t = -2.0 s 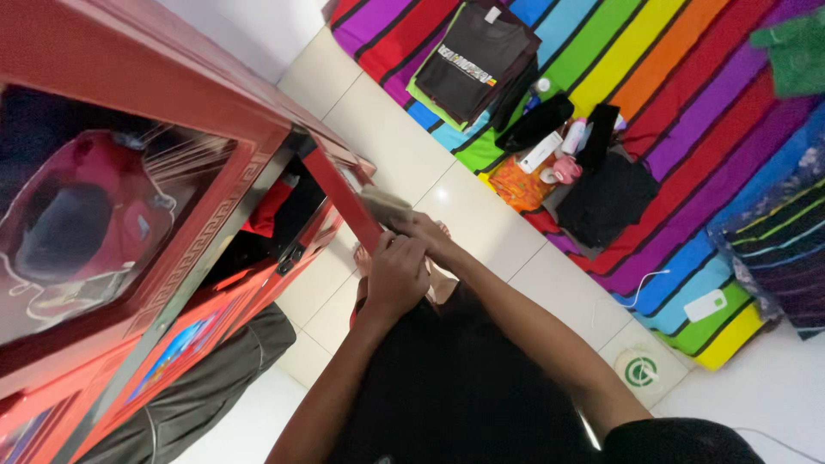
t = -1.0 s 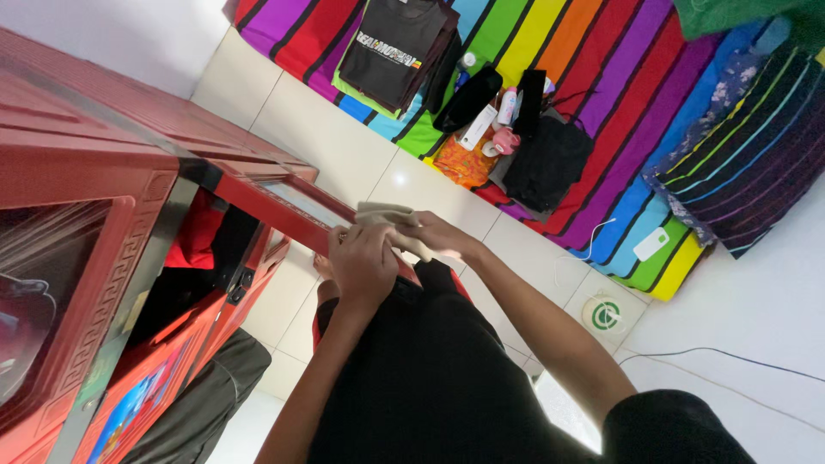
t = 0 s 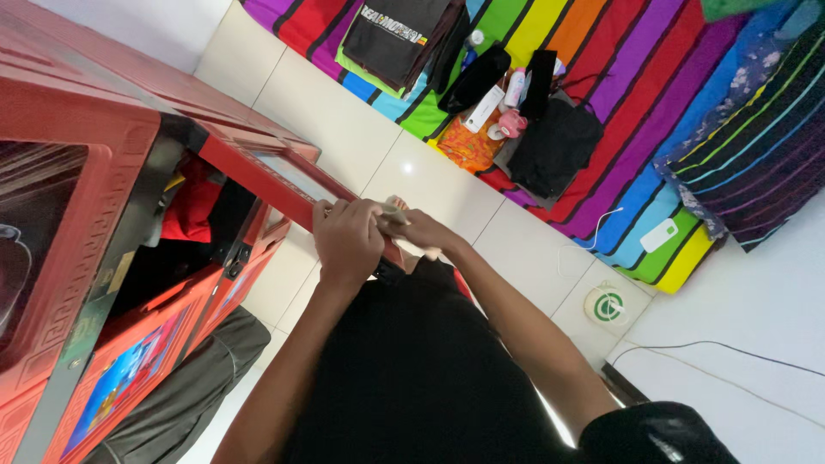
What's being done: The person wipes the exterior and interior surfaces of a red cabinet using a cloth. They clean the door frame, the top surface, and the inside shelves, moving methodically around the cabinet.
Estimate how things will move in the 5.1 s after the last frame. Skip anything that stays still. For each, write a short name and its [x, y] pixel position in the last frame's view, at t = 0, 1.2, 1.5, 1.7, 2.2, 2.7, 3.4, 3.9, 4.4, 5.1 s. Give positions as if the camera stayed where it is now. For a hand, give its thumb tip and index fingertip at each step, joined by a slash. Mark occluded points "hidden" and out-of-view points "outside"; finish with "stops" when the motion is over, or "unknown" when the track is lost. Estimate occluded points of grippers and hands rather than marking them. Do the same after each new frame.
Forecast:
beige cloth: [397, 227] [390, 231] [386, 250] [392, 259] [396, 295] [464, 315] [462, 340] [413, 326] [309, 189] [260, 289]
red cabinet door with pale blue picture: [297, 187] [290, 195] [282, 192] [283, 190] [295, 189] [293, 176] [301, 212] [301, 212] [278, 203] [202, 223]
left hand: [369, 217]/[376, 214] [360, 239]/[363, 238] [354, 242]/[361, 241] [354, 242]/[360, 241] [352, 237]/[362, 236] [357, 240]/[358, 235] [456, 345]/[457, 333] [397, 317]/[395, 310] [276, 288]/[275, 266] [251, 330]/[230, 315]
right hand: [388, 226]/[385, 227] [390, 246]/[383, 242] [383, 268]/[378, 267] [391, 272]/[388, 268] [413, 292]/[404, 283] [480, 311]/[469, 299] [475, 333]/[467, 319] [426, 303]/[405, 303] [316, 209]/[311, 186] [273, 284]/[248, 270]

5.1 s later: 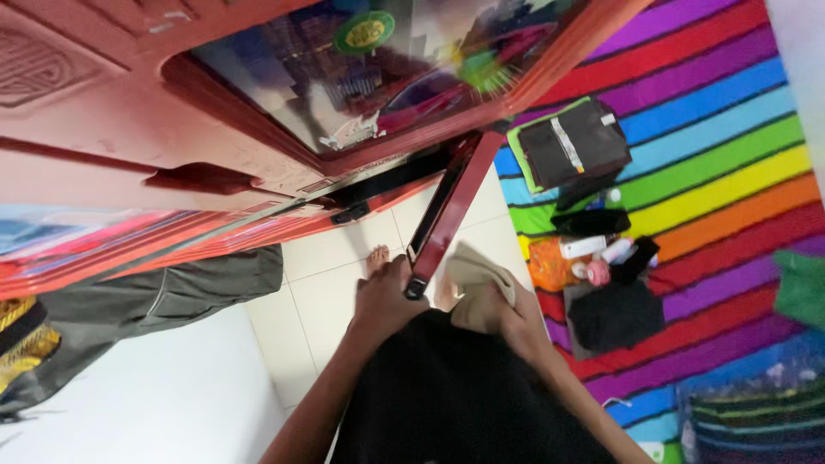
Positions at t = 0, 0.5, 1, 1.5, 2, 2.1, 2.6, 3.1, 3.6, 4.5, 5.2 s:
beige cloth: [478, 286] [450, 212] [371, 230] [175, 300] [347, 325] [376, 361] [450, 106] [479, 102] [471, 76] [357, 73] [215, 164]
red cabinet door with pale blue picture: [451, 206] [382, 204] [360, 214] stops
red cabinet door with red car on bright blue picture: [71, 238] [71, 238] [8, 239] [1, 377] [32, 419] stops
red cabinet door with dark city car picture: [380, 67] [380, 67] [380, 67] [414, 41] [481, 208] [502, 214] [641, 141] stops
left hand: [426, 302]/[405, 276] [291, 222]/[300, 225] [147, 189]/[67, 214] outside [274, 428]/[289, 418] [315, 404]/[320, 397] [192, 339]/[194, 322] [228, 266]/[230, 249] [219, 239]/[217, 223] [238, 199]/[218, 183] [211, 212]/[154, 178]
right hand: [495, 293]/[483, 268] [463, 198]/[451, 188] [382, 231]/[367, 214] [226, 288]/[152, 263] [343, 299]/[345, 279] [360, 329]/[366, 310] [451, 132]/[445, 102] [491, 113]/[486, 101] [476, 99]/[477, 72] [373, 63]/[365, 42] [230, 149]/[198, 141]

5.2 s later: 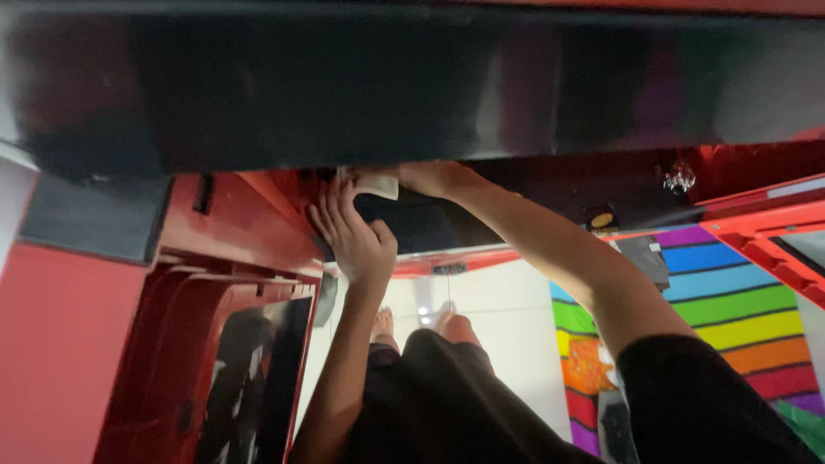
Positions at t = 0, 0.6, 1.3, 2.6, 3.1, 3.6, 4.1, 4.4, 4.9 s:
beige cloth: [371, 183] [380, 178] [390, 173] [596, 201] hidden hidden hidden [412, 147] [606, 154]
left hand: [369, 221]/[345, 180] [369, 205]/[358, 185] [364, 199]/[335, 177] [371, 213]/[349, 191] [401, 197]/[382, 175] [403, 190]/[353, 172] [411, 192]/[379, 157] [401, 179]/[382, 148] [424, 197]/[389, 158]
right hand: [390, 175]/[366, 161] [412, 138]/[397, 118] [419, 191]/[405, 173] [621, 191]/[611, 187] [540, 129]/[548, 115] [518, 133]/[516, 113] [428, 114]/[416, 91] [418, 197]/[384, 175] [602, 179]/[582, 146]

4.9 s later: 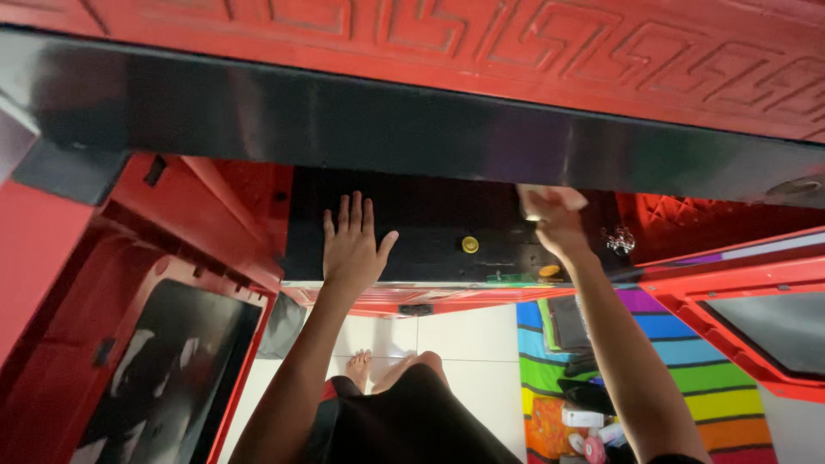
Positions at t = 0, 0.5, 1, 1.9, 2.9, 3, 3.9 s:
beige cloth: [548, 201] [426, 210] [560, 215] [519, 206] [417, 187] stops
left hand: [395, 233]/[366, 201] [384, 229]/[348, 198] [354, 235]/[334, 202] [346, 235]/[327, 209] [464, 273]/[462, 273] [475, 282]/[470, 282] [473, 286]/[459, 281]
right hand: [547, 222]/[528, 195] [415, 222]/[402, 206] [552, 232]/[540, 204] [511, 223]/[511, 202] [406, 222]/[400, 193] [407, 222]/[402, 191] [406, 217]/[404, 186]

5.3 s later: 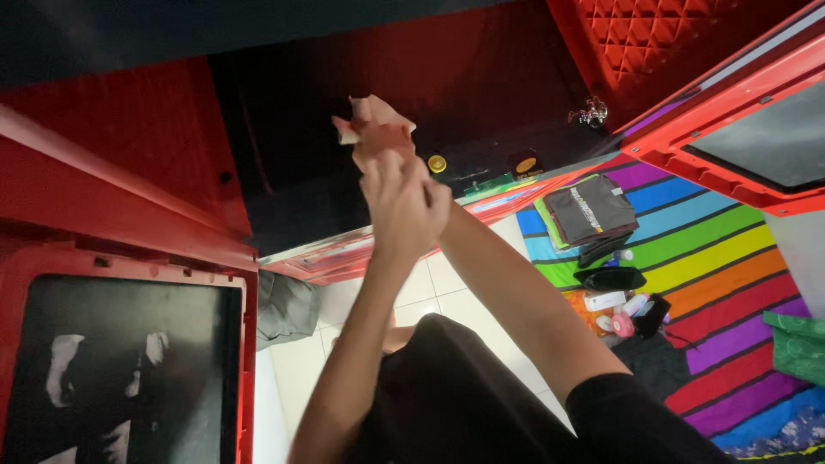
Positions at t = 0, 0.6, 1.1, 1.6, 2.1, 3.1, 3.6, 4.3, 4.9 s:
beige cloth: [374, 125] [447, 127] [378, 131] [434, 106] [325, 161] [381, 111] [308, 150] [283, 193] [362, 192]
left hand: [432, 185]/[422, 181] [491, 204]/[485, 196] [416, 221]/[405, 216] [261, 189]/[250, 179] [243, 196]/[235, 176] [246, 201]/[237, 177] [239, 182]/[235, 173] [232, 189]/[233, 174] [252, 182]/[248, 179]
right hand: [363, 158]/[356, 139] [434, 141]/[437, 130] [363, 162]/[355, 149] [438, 129]/[408, 110] [358, 186]/[325, 182] [411, 144]/[378, 132] [339, 190]/[309, 177] [302, 235]/[268, 219] [399, 213]/[377, 192]

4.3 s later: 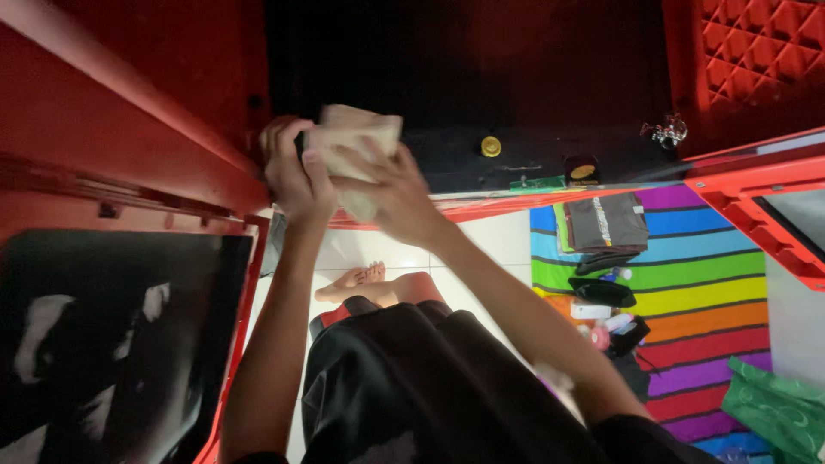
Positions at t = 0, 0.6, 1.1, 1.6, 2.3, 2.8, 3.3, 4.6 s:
beige cloth: [355, 155] [447, 174] [549, 96] [547, 79] [350, 101] [369, 100] [390, 99] [506, 216]
left hand: [312, 144]/[310, 124] [328, 138]/[320, 131] [360, 146]/[330, 111] [357, 144]/[329, 110] [357, 145]/[330, 111] [356, 146]/[330, 111] [352, 138]/[328, 106] [477, 184]/[467, 171]
right hand: [364, 206]/[333, 182] [483, 205]/[464, 177] [504, 89]/[506, 69] [541, 112]/[520, 105] [370, 119]/[347, 91] [569, 87]/[573, 73] [407, 118]/[394, 99] [538, 188]/[508, 179]

